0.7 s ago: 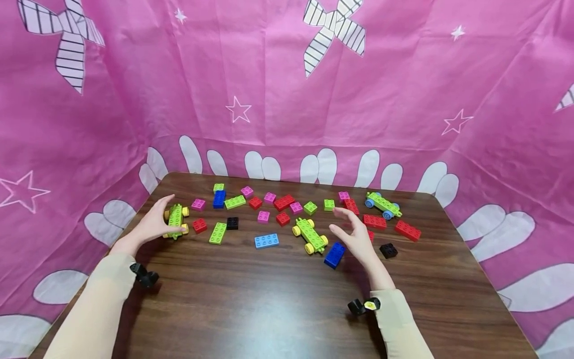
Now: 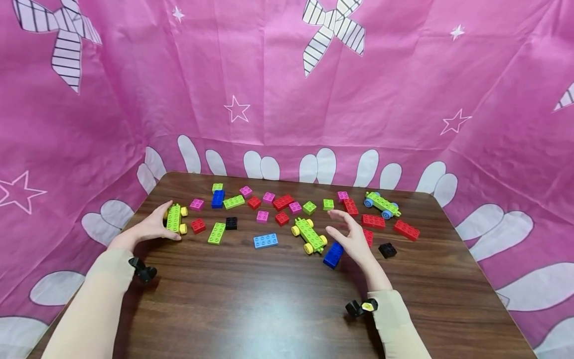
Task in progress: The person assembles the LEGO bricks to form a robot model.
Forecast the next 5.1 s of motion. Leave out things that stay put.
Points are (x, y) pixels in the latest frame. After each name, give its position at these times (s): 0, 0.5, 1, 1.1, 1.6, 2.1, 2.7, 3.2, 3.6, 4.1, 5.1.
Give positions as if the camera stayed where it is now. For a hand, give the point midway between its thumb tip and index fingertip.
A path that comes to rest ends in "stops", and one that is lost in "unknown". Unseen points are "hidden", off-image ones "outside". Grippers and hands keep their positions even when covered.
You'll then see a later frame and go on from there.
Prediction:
green wheeled LEGO base with yellow wheels: (174, 219) (174, 219) (173, 220) (173, 220) (176, 211) (205, 208) (244, 223) (262, 242) (270, 259) (272, 267) (273, 274)
left hand: (177, 221) (177, 224) (176, 225) (176, 225) (180, 212) (209, 212) (252, 226) (270, 247) (277, 264) (279, 274) (279, 281)
right hand: (335, 221) (333, 223) (330, 223) (330, 224) (325, 224) (311, 227) (292, 238) (286, 251) (281, 262) (280, 268) (281, 276)

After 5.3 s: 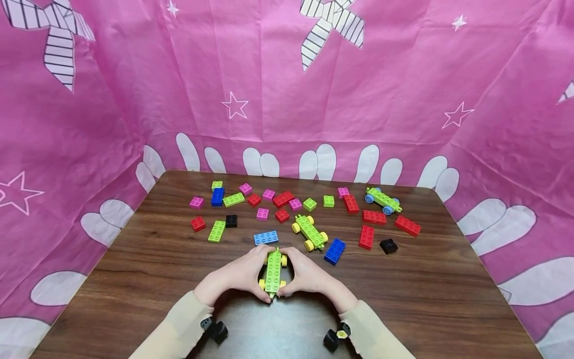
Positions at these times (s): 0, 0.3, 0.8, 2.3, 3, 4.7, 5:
small pink square LEGO brick: (262, 213) (262, 213) (262, 213) (262, 213) (264, 214) (272, 260) (273, 262)
left hand: (279, 278) (277, 274) (274, 262) (269, 213) (270, 216) (281, 265) (281, 267)

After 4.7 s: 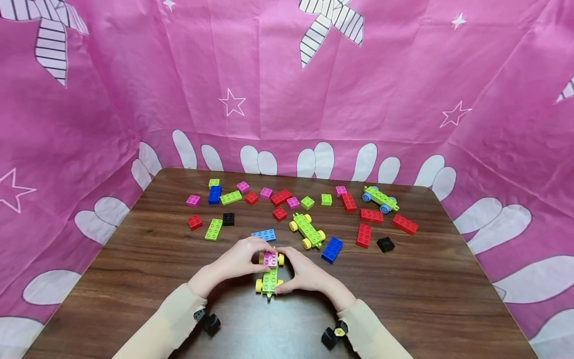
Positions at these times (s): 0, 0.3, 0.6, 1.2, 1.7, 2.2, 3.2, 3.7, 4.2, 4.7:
left hand: (278, 263) (278, 266) (278, 265) (279, 263) (279, 263) (279, 263) (278, 264) (272, 258) (240, 236) (222, 224)

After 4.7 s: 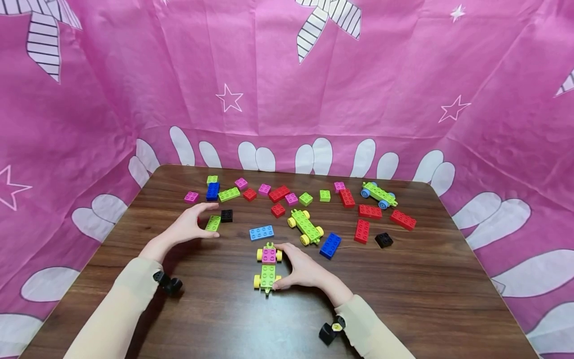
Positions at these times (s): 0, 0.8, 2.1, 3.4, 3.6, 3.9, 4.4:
lime green rectangular LEGO plate: (213, 224) (212, 226) (210, 223) (258, 249) (262, 252) (265, 255) (268, 254)
left hand: (220, 221) (217, 226) (216, 224) (267, 252) (271, 256) (275, 259) (277, 258)

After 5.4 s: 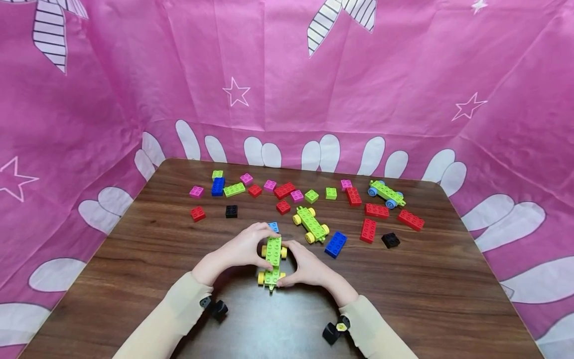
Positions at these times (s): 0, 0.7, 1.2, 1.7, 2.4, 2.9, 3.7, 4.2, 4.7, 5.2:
left hand: (283, 256) (283, 256) (283, 257) (282, 258) (282, 258) (282, 256) (256, 224) (270, 209) (280, 207) (288, 207)

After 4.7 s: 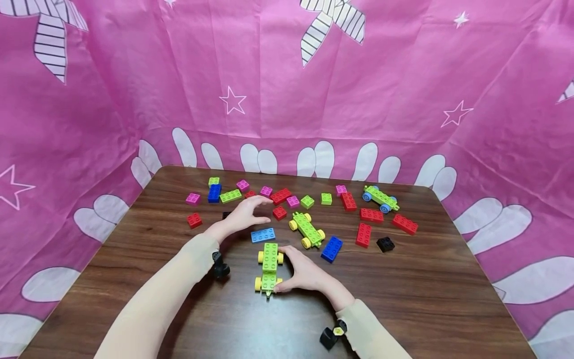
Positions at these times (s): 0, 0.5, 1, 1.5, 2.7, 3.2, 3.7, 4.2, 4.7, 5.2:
small red square LEGO brick: (279, 212) (279, 212) (280, 212) (279, 213) (265, 216) (266, 219) (265, 230) (267, 241) (268, 245) (268, 245)
left hand: (276, 212) (284, 212) (286, 213) (287, 214) (276, 220) (277, 223) (277, 233) (279, 246) stops

